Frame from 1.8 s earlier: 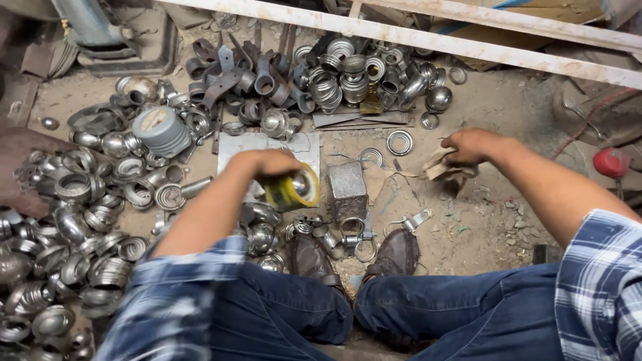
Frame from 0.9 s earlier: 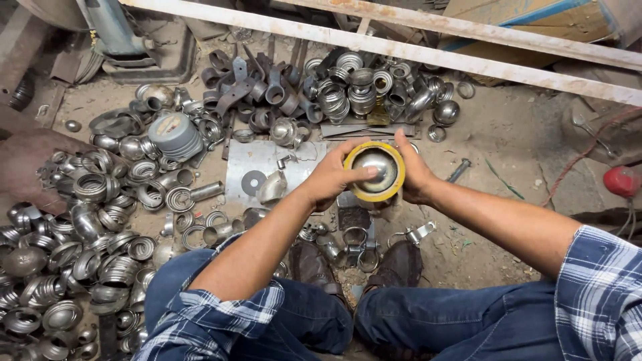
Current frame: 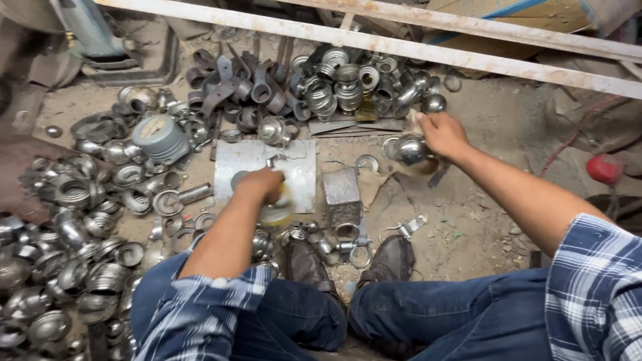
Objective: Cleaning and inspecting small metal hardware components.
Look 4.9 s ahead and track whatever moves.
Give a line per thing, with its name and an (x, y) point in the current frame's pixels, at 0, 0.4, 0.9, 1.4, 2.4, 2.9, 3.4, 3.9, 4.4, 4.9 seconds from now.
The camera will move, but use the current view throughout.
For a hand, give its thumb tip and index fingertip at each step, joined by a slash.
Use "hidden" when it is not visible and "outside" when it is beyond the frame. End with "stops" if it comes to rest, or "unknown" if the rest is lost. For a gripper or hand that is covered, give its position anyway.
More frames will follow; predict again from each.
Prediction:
yellow tin can: (275, 206) (217, 200) stops
beige cleaning rag: (421, 163) (378, 175) (364, 177) (329, 135) (336, 141) (334, 119) (341, 109) (335, 136) (333, 111) (347, 99)
shiny steel ball finial: (410, 150) (373, 149) (343, 122) (336, 171) (344, 177) (361, 152) (360, 147) (345, 175) (360, 142) (370, 130)
left hand: (270, 195)/(280, 183) (324, 181)/(320, 151) (343, 135)/(347, 122) (320, 133)/(349, 138) (316, 133)/(355, 146) (311, 131)/(317, 111) (320, 122)/(301, 81) (326, 129)/(344, 119) (316, 128)/(300, 92) (378, 153)/(348, 111)
right hand: (418, 114)/(423, 130) (390, 118)/(376, 128) (365, 129)/(357, 134) (346, 176)/(333, 162) (372, 215)/(356, 170) (380, 118)/(351, 126) (397, 132)/(358, 114) (345, 181)/(351, 160) (389, 103)/(342, 119) (404, 97)/(373, 109)

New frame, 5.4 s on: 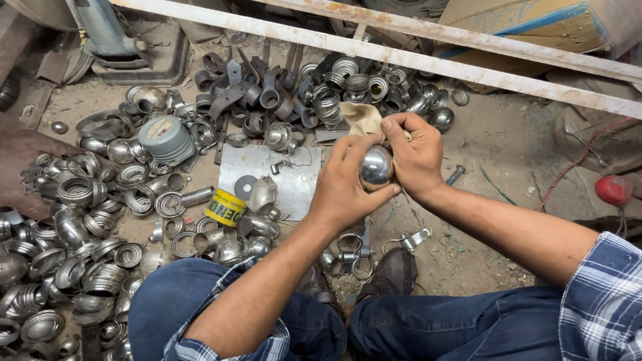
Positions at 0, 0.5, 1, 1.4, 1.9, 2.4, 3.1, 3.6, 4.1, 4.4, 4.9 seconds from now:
beige cleaning rag: (363, 119) (345, 126) (350, 202) (375, 203) (373, 183) (372, 139) (372, 123) (371, 199) (380, 201) (400, 230) (437, 181)
shiny steel ball finial: (375, 165) (336, 153) (350, 143) (373, 167) (357, 156) (357, 163) (332, 146) (328, 139) (349, 165) (370, 189) (427, 146)
left hand: (397, 192)/(378, 135) (331, 123)/(342, 140) (358, 137)/(340, 123) (379, 199)/(377, 140) (362, 148)/(357, 132) (360, 142)/(359, 141) (307, 123)/(343, 139) (333, 128)/(324, 117) (362, 171)/(342, 136) (384, 199)/(364, 171) (374, 203)/(366, 180)
right hand: (387, 122)/(382, 126) (355, 188)/(351, 165) (366, 172)/(374, 140) (396, 114)/(380, 140) (396, 131)/(382, 142) (389, 172)/(383, 158) (380, 135)/(385, 121) (376, 143)/(377, 130) (369, 185)/(361, 162) (385, 222)/(378, 203) (442, 159)/(446, 144)

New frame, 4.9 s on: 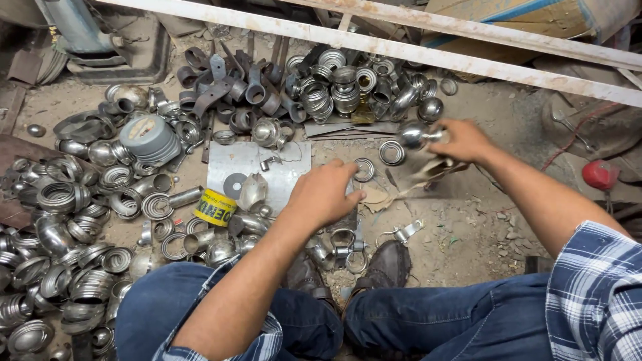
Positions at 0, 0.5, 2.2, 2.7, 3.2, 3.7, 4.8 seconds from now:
beige cleaning rag: (426, 170) (454, 204) (458, 193) (460, 193) (458, 191) (396, 184) (369, 191)
shiny steel ball finial: (415, 135) (441, 171) (434, 137) stops
ridged steel ring collar: hidden hidden hidden hidden hidden (271, 177) (361, 170)
left hand: (362, 196)/(354, 172) (360, 239)/(362, 206) unknown
right hand: (430, 149)/(434, 133) (448, 182)/(452, 159) (450, 175)/(447, 162) (451, 175)/(448, 162) (449, 173)/(447, 159) (385, 161)/(382, 144) (380, 155)/(362, 139)

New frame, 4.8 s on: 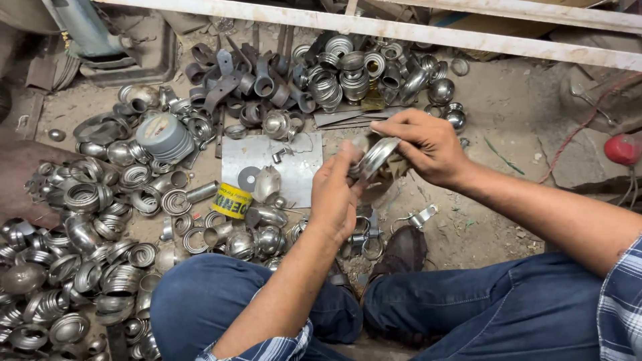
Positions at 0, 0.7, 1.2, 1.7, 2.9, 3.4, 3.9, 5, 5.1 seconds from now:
beige cleaning rag: (386, 178) (369, 115) (400, 111) (352, 136) (359, 146) (350, 140) (341, 145) (367, 137) (367, 140)
ridged steel ring collar: (377, 157) (394, 146) (375, 160) (378, 164) (380, 164) (368, 173) (360, 173) (368, 161) (368, 163)
ridged steel ring collar: hidden (374, 189) (360, 183) hidden hidden hidden hidden (356, 206) hidden
left hand: (342, 148)/(358, 157) (358, 155)/(378, 157) (394, 181)/(376, 168) (401, 193)/(388, 173) (392, 195)/(375, 186) (384, 184)/(373, 172) (367, 184)/(362, 175) (378, 179)/(370, 154) (375, 180)/(371, 159)
right hand: (396, 141)/(377, 126) (400, 130)/(395, 114) (417, 123)/(413, 88) (399, 148)/(380, 131) (397, 132)/(385, 129) (376, 176)/(372, 163) (373, 184)/(369, 174) (392, 147)/(387, 144) (391, 152)/(388, 145)

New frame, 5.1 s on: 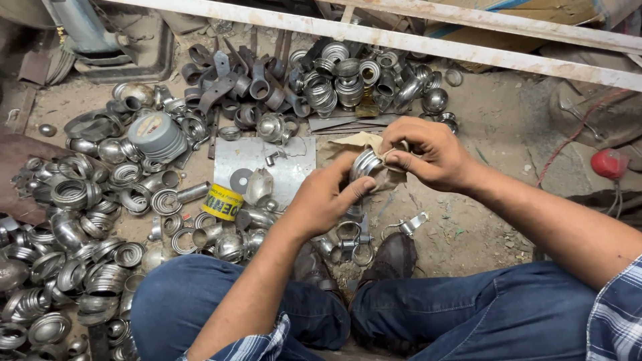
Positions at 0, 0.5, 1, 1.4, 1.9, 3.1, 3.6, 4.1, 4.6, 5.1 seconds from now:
beige cleaning rag: (365, 143) (340, 148) (346, 146) (357, 152) (400, 150) (368, 127) (380, 145) (372, 132) (365, 134) (362, 138)
ridged steel ring collar: (365, 166) (357, 172) (358, 177) (375, 161) (377, 155) (360, 163) (371, 156) (364, 172) stops
ridged steel ring collar: hidden hidden hidden hidden (346, 172) (327, 156) (329, 152) (336, 157) (330, 159) (336, 156)
left hand: (372, 183)/(369, 162) (367, 180)/(353, 178) (368, 183)/(367, 172) (377, 183)/(371, 187) (371, 172)/(352, 151) (366, 174)/(369, 160) (369, 175)/(371, 165) (375, 180)/(377, 169) (371, 181)/(373, 174) (374, 181)/(377, 176)
right hand: (388, 156)/(385, 149) (373, 175)/(369, 168) (372, 167)/(365, 155) (391, 127)/(381, 131) (395, 127)/(391, 134) (370, 165)/(373, 156) (386, 141)/(386, 137) (375, 159)/(375, 150) (368, 163)/(375, 156) (376, 160)/(377, 156)

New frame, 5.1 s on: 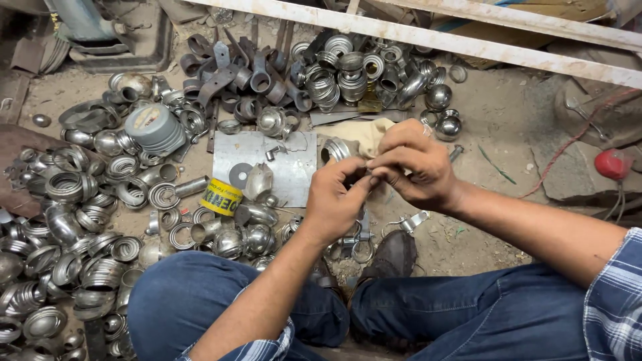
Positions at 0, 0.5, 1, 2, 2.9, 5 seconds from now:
beige cleaning rag: (363, 134) (389, 145) (364, 132) (355, 139) (359, 125) (399, 151)
ridged steel ring collar: (365, 170) (364, 145) (369, 160) (359, 169) (366, 164) (391, 122)
left hand: (375, 179)/(378, 174) (356, 164)/(361, 149) (379, 181)/(382, 163) (372, 183)/(371, 179) (378, 183)/(379, 172) unknown
right hand: (378, 157)/(379, 154) (393, 124)/(382, 120) (385, 141)/(386, 133) (373, 161)/(375, 154) (380, 150)/(380, 144) (400, 135)/(400, 118)

